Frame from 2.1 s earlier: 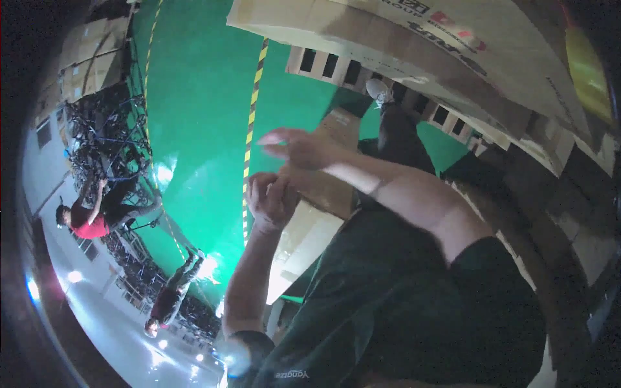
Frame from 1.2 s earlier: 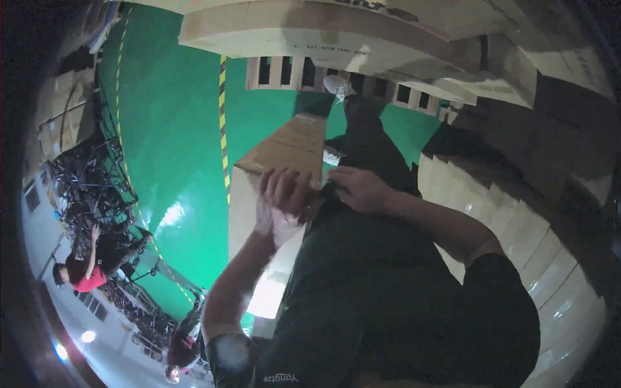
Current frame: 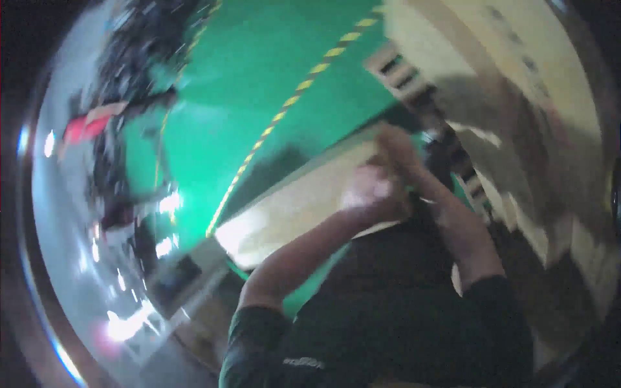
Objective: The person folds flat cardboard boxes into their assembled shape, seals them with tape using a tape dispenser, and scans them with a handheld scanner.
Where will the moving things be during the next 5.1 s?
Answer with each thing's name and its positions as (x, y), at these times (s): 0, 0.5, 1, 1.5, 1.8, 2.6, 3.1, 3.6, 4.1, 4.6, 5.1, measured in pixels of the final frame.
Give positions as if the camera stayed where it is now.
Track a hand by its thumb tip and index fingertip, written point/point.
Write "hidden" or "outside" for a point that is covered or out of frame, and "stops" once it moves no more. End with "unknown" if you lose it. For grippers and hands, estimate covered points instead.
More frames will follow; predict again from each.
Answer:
assembled brown cardboard box: (315, 199) (300, 216) (240, 185) (308, 188) (295, 198) (305, 187) (312, 203) stops
blue and orange tape dispenser with yellow roll: hidden hidden hidden hidden hidden hidden hidden (382, 180) (366, 148) (357, 159) (370, 207)
left hand: (378, 180)/(371, 185) (298, 250)/(303, 242) (198, 225)/(206, 234) (247, 192)/(243, 181) (330, 197)/(308, 159) (371, 189)/(374, 173) (328, 179)/(313, 144) (320, 129)/(351, 158) (334, 109)/(345, 118) (330, 98)/(324, 115) (346, 112)/(348, 122)
right hand: (374, 146)/(374, 132) (258, 211)/(269, 184) (231, 260)/(239, 258) (359, 192)/(365, 165) (373, 203)/(386, 181) (428, 213)/(439, 187) unknown

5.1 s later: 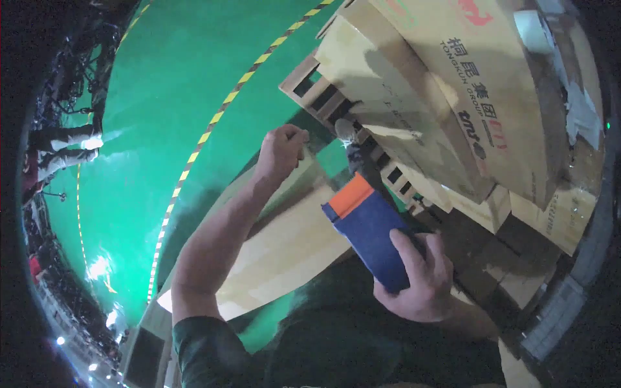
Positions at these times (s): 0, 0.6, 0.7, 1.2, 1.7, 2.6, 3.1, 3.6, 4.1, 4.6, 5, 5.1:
assembled brown cardboard box: (272, 238) (272, 238) (272, 238) (272, 238) (272, 238) (252, 239) (248, 244) (251, 241) (248, 237) (256, 236) (261, 234) (262, 237)
blue and orange tape dispenser with yellow roll: (374, 231) (360, 214) (359, 212) (361, 212) (364, 219) (363, 201) (364, 202) (404, 255) (407, 261) (383, 226) (381, 218) (382, 217)
left hand: (302, 134)/(304, 145) (295, 143)/(294, 129) (299, 145)/(296, 132) (300, 140)/(301, 133) (309, 153)/(308, 144) (348, 258)/(338, 212) (351, 242)/(339, 206) (350, 238)/(343, 201) (344, 236)/(338, 203) (380, 224)/(350, 192) (365, 215)/(340, 187) (366, 216)/(340, 188)
right hand: (383, 277)/(392, 234) (374, 264)/(379, 216) (372, 262)/(376, 216) (374, 262)/(377, 217) (375, 264)/(379, 219) (374, 243)/(380, 201) (369, 245)/(379, 205) (406, 286)/(421, 265) (409, 288)/(420, 268) (387, 255)/(397, 231) (387, 251)/(396, 223) (393, 246)/(397, 222)

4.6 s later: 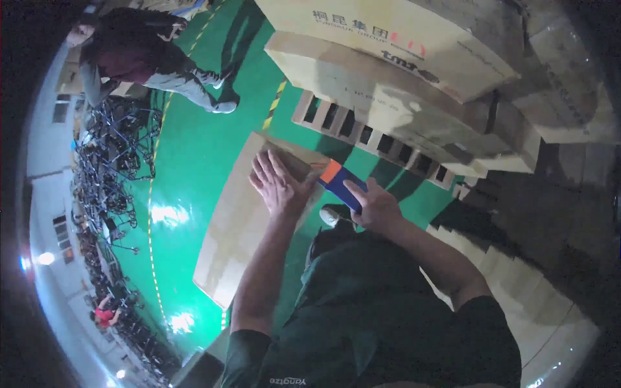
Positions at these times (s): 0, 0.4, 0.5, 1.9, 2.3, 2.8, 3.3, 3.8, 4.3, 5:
assembled brown cardboard box: (247, 213) (259, 213) (260, 215) (241, 210) (244, 200) (250, 189) (254, 179) (253, 177) stops
blue and orange tape dispenser with yellow roll: (344, 184) (331, 174) (327, 172) (491, 15) stops
left hand: (317, 173)/(271, 151) (310, 173)/(270, 152) (310, 173)/(270, 152) (293, 183)/(263, 154) (290, 168)/(254, 148) (290, 160)/(256, 144) (284, 160)/(257, 139) (283, 153)/(255, 136) stops
right hand: (355, 211)/(349, 180) (338, 199)/(338, 171) (337, 190)/(336, 169) (327, 168)/(322, 164) (298, 149)/(302, 149) (299, 159)/(287, 153) (296, 142)/(290, 152) (288, 138)/(289, 135) (266, 134)/(276, 117) (257, 125)/(254, 120)

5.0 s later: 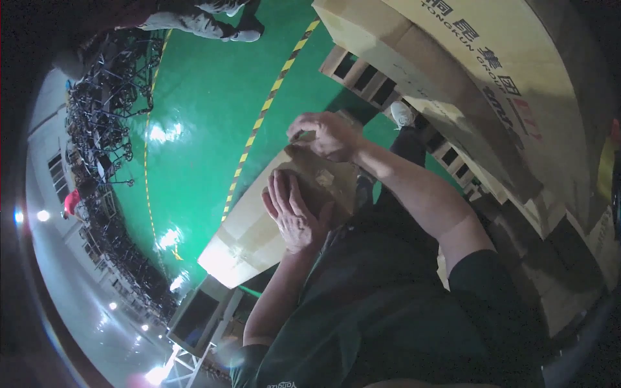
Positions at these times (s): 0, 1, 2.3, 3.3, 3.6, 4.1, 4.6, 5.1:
assembled brown cardboard box: (277, 204) (292, 206) (265, 234) (222, 339) (233, 359) outside outside (344, 371)
left hand: (325, 197)/(291, 174) (324, 199)/(292, 176) (302, 218)/(268, 197) (218, 358)/(221, 354) (251, 384)/(252, 386) outside outside/(341, 386) (360, 358)/(358, 358)
right hand: (293, 145)/(289, 131) (372, 180)/(373, 178) (361, 150)/(350, 143) (196, 314)/(203, 302) (200, 307)/(201, 309) (243, 377)/(243, 375) (297, 384)/(299, 384) (315, 371)/(318, 370)

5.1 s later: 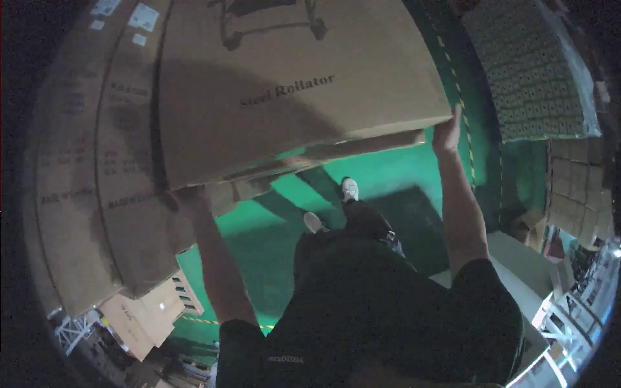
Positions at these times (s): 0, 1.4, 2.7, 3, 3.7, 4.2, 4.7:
left hand: (188, 188)/(194, 185) (222, 202)/(220, 206) (255, 340)/(254, 340) (236, 337)/(239, 335) (226, 358)/(225, 358) (211, 361)/(213, 359) (223, 349)/(223, 349)
right hand: (447, 111)/(438, 100) (435, 118)/(431, 115) (159, 301)/(159, 297) (167, 321)/(167, 318) (140, 351)/(140, 350) (143, 354)/(142, 353) (144, 348)/(143, 348)

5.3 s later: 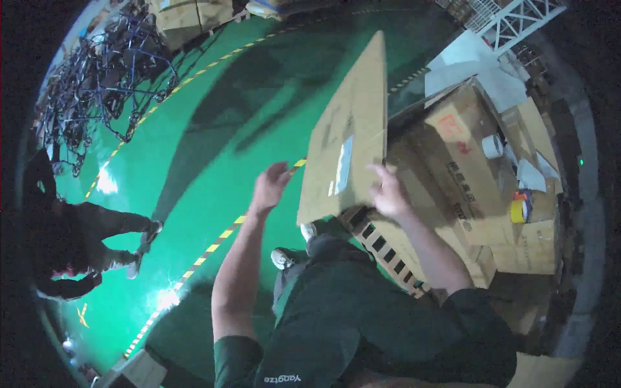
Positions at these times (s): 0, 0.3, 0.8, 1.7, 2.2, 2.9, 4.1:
foldable Proline cardboard box: (349, 141) (330, 182) (346, 212) (278, 378) (265, 312) (251, 308) (272, 297)
left hand: (288, 176)/(284, 170) (382, 181)/(351, 163) (372, 203)/(353, 200) unknown
right hand: (378, 188)/(370, 168) (398, 262)/(392, 230) (397, 256)/(384, 240) (389, 260)/(380, 258) (414, 205)/(410, 192) (324, 318)/(318, 300) (365, 268)/(367, 269)

